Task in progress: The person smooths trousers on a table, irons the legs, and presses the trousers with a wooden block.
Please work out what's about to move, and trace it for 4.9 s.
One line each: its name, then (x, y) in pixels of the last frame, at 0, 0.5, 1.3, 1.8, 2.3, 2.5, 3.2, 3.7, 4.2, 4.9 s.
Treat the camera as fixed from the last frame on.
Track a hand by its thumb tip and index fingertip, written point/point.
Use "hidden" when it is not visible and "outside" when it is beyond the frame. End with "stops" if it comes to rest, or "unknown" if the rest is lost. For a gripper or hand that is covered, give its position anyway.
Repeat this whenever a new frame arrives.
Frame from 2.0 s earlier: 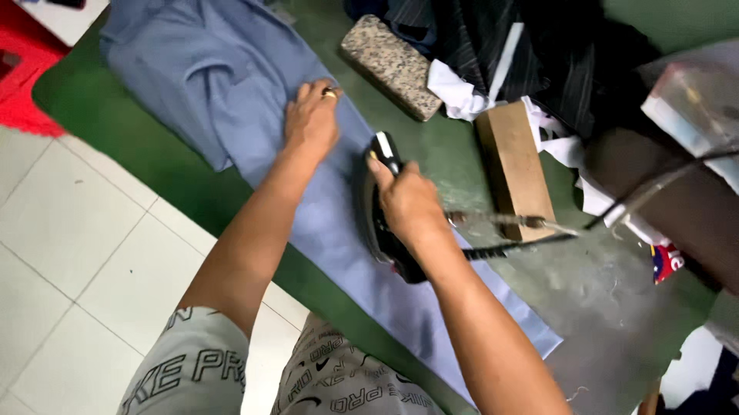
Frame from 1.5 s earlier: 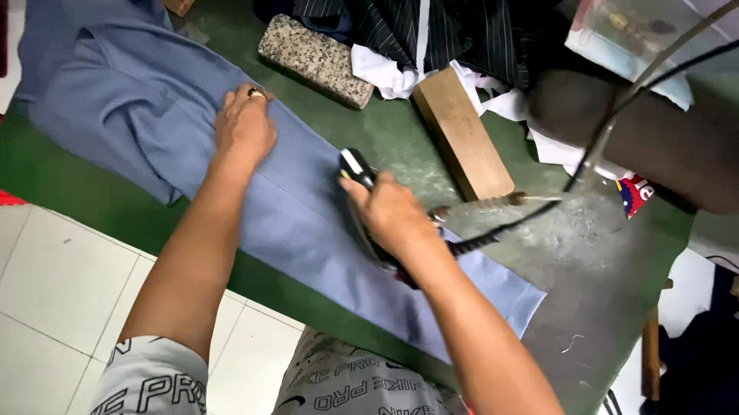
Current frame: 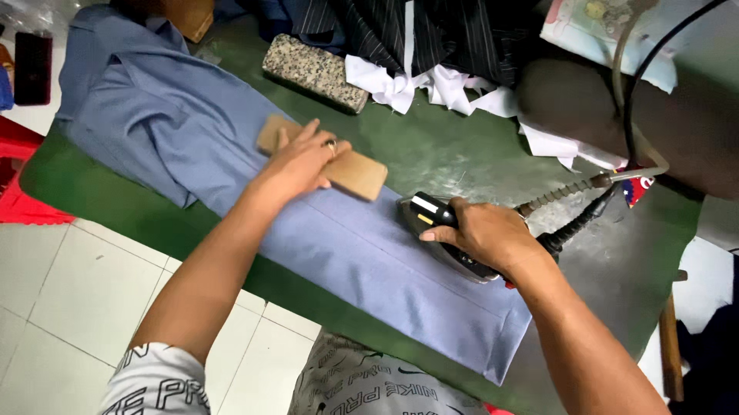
black steam iron: (456, 239) (398, 209) (426, 218) (451, 227) (464, 233) (464, 229) (411, 245) (466, 251) (469, 255) (480, 278)
wooden block: (322, 158) (307, 129) (307, 131) (330, 174) (311, 150) (319, 159) (320, 137) (337, 184) (330, 154) (330, 154)
left hand: (325, 185)/(348, 146) (326, 152)/(325, 103) (328, 153)/(327, 103) (341, 197)/(356, 150) (329, 180)/(339, 133) (335, 186)/(345, 140) (341, 161)/(346, 112) (348, 206)/(367, 165) (362, 213)/(363, 182) (525, 393)/(522, 335)
right hand: (421, 233)/(452, 222) (352, 200)/(388, 195) (390, 194)/(426, 198) (417, 204)/(449, 206) (429, 207)/(462, 211) (430, 203)/(464, 206) (376, 225)/(411, 225) (431, 239)/(461, 236) (433, 257)/(461, 242) (435, 277)/(464, 256)

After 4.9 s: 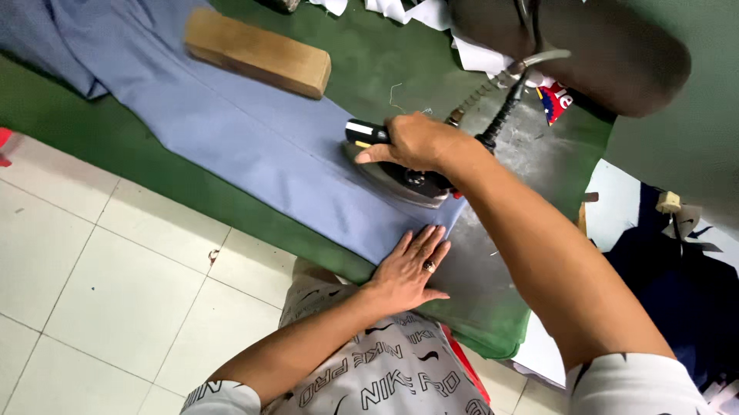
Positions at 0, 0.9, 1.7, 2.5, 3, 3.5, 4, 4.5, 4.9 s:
black steam iron: (402, 167) (472, 209) (443, 221) (460, 219) (460, 222) (459, 222) (460, 227) (463, 209) (465, 212)
left hand: (447, 296)/(447, 243) (411, 325)/(420, 307) (463, 203)/(481, 175) (475, 196)/(480, 191) (463, 203)/(468, 206) (470, 201)/(482, 202) (480, 144)/(491, 131) (404, 175)/(409, 132) (401, 177)/(401, 130)
right hand: (355, 159)/(389, 151) (437, 171)/(465, 183) (412, 189)/(433, 214) (443, 178)/(453, 207) (438, 184)/(444, 210) (447, 179)/(450, 208) (472, 172)/(474, 204) (480, 153)/(487, 186) (487, 158)/(493, 193)

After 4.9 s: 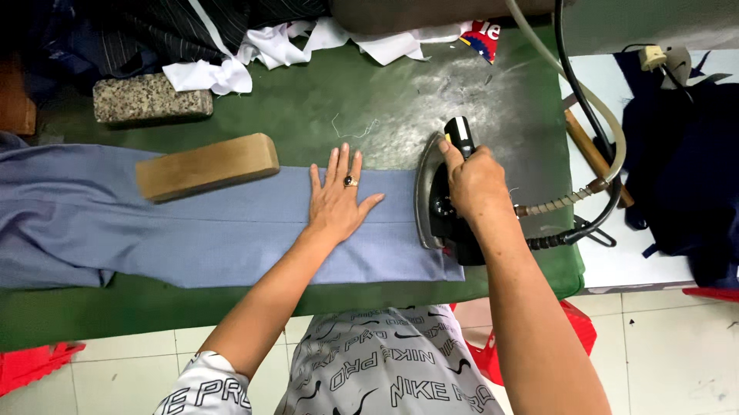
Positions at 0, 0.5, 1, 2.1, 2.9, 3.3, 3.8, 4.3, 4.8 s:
black steam iron: (453, 198) (439, 213) (365, 179) (454, 176) (517, 192) (550, 227) (461, 226) (379, 213) (457, 210)
wooden block: (208, 167) (208, 167) (208, 167) (323, 174) (395, 172) (433, 168) (305, 168) (234, 167) (309, 181)
left hand: (382, 196)/(357, 155) (356, 194)/(338, 162) (289, 188)/(286, 171) (333, 200)/(335, 154) (401, 197)/(407, 152) (434, 194)/(442, 148) (316, 191)/(315, 147) (255, 188)/(237, 146) (321, 206)/(322, 160)
right hand: (443, 142)/(468, 164) (400, 183)/(434, 180) (317, 185)/(346, 170) (446, 170)/(454, 158) (490, 162)/(508, 166) (524, 187)/(538, 209) (417, 201)/(448, 198) (335, 196)/(360, 201) (429, 167)/(457, 174)

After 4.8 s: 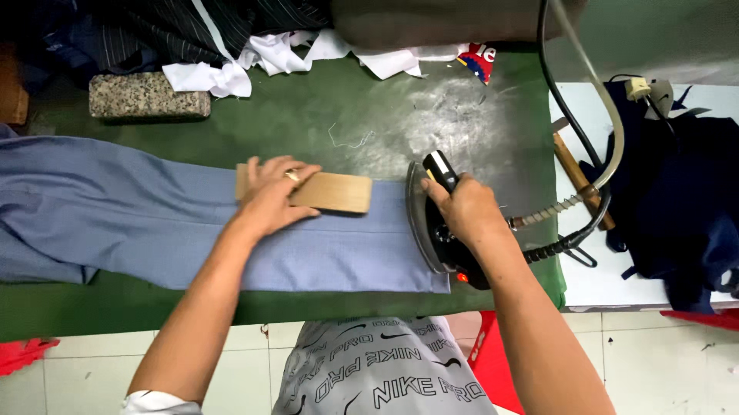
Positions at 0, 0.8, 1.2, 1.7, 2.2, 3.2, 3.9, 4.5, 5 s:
black steam iron: (448, 225) (462, 219) (426, 218) (375, 197) (436, 207) (496, 232) (511, 240) (351, 241) (250, 232)
wooden block: (304, 189) (318, 190) (273, 188) (246, 187) (299, 186) (369, 186) (398, 189) (203, 154) (193, 130)
left hand: (314, 214)/(318, 168) (327, 215)/(331, 170) (284, 213)/(285, 167) (265, 211)/(259, 164) (315, 211)/(314, 165) (379, 212)/(383, 167) (401, 211)/(403, 168) (226, 168)/(198, 127) (165, 212)/(161, 193)
right hand: (423, 182)/(449, 190) (439, 174)/(466, 188) (387, 207)/(413, 199) (333, 194)/(364, 182) (397, 182)/(429, 183) (471, 200)/(494, 214) (496, 195)/(513, 221) (302, 252)/(335, 237) (197, 252)/(233, 230)

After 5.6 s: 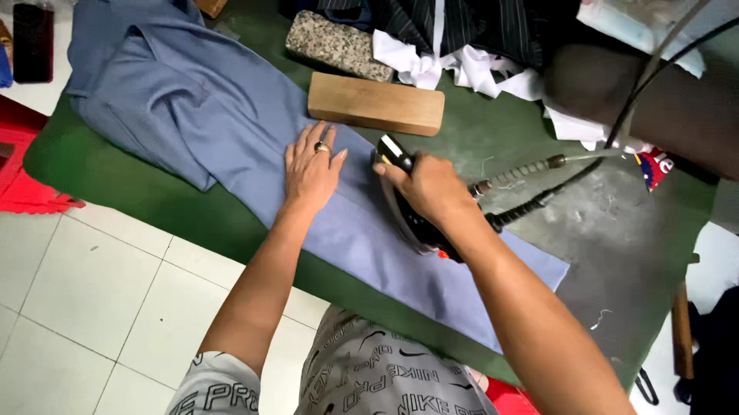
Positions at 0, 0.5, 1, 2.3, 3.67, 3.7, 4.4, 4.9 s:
black steam iron: (418, 202) (369, 158) (439, 205) (569, 265) (568, 263) (568, 264) (584, 273) (595, 279)
wooden block: (375, 105) (375, 105) (375, 105) (375, 105) (375, 105) (375, 105) (374, 115) (444, 195)
left hand: (343, 153)/(336, 129) (318, 179)/(325, 166) (478, 333)/(472, 322) (518, 388)/(533, 328) (498, 338)/(491, 325) (488, 314)/(480, 309) (400, 150)/(423, 103) (469, 230)/(478, 198)
right hand: (375, 167)/(406, 174) (332, 129)/(359, 137) (413, 187)/(430, 183) (554, 250)/(563, 241) (550, 247)/(561, 238) (551, 248)/(561, 239) (557, 245)/(571, 250) (581, 254)/(594, 255)

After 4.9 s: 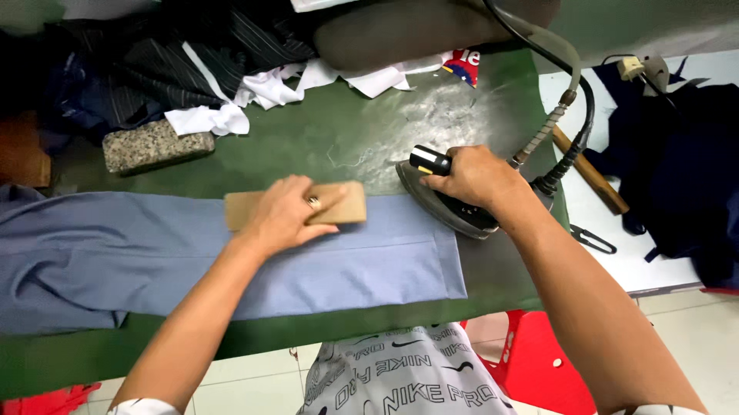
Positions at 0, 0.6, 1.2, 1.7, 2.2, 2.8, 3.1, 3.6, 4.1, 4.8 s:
black steam iron: (456, 194) (487, 210) (549, 261) (445, 253) (458, 239) (462, 230) (459, 225) (441, 226) (395, 221) (352, 213)
wooden block: (296, 206) (366, 204) (415, 195) (307, 214) (300, 212) (299, 213) (298, 214) (295, 211) (221, 225) (231, 224)
left hand: (330, 222)/(324, 191) (405, 231)/(413, 193) (449, 219)/(462, 178) (348, 222)/(346, 184) (344, 220)/(341, 180) (342, 219)/(342, 179) (342, 219)/(341, 179) (336, 216)/(334, 177) (264, 223)/(240, 179) (275, 227)/(257, 183)
right hand: (427, 182)/(448, 173) (456, 189)/(477, 184) (515, 225)/(539, 240) (393, 237)/(425, 234) (425, 200)/(454, 208) (434, 188)/(464, 197) (432, 182)/(460, 192) (405, 203)/(435, 200) (352, 226)/(384, 207) (307, 224)/(338, 203)

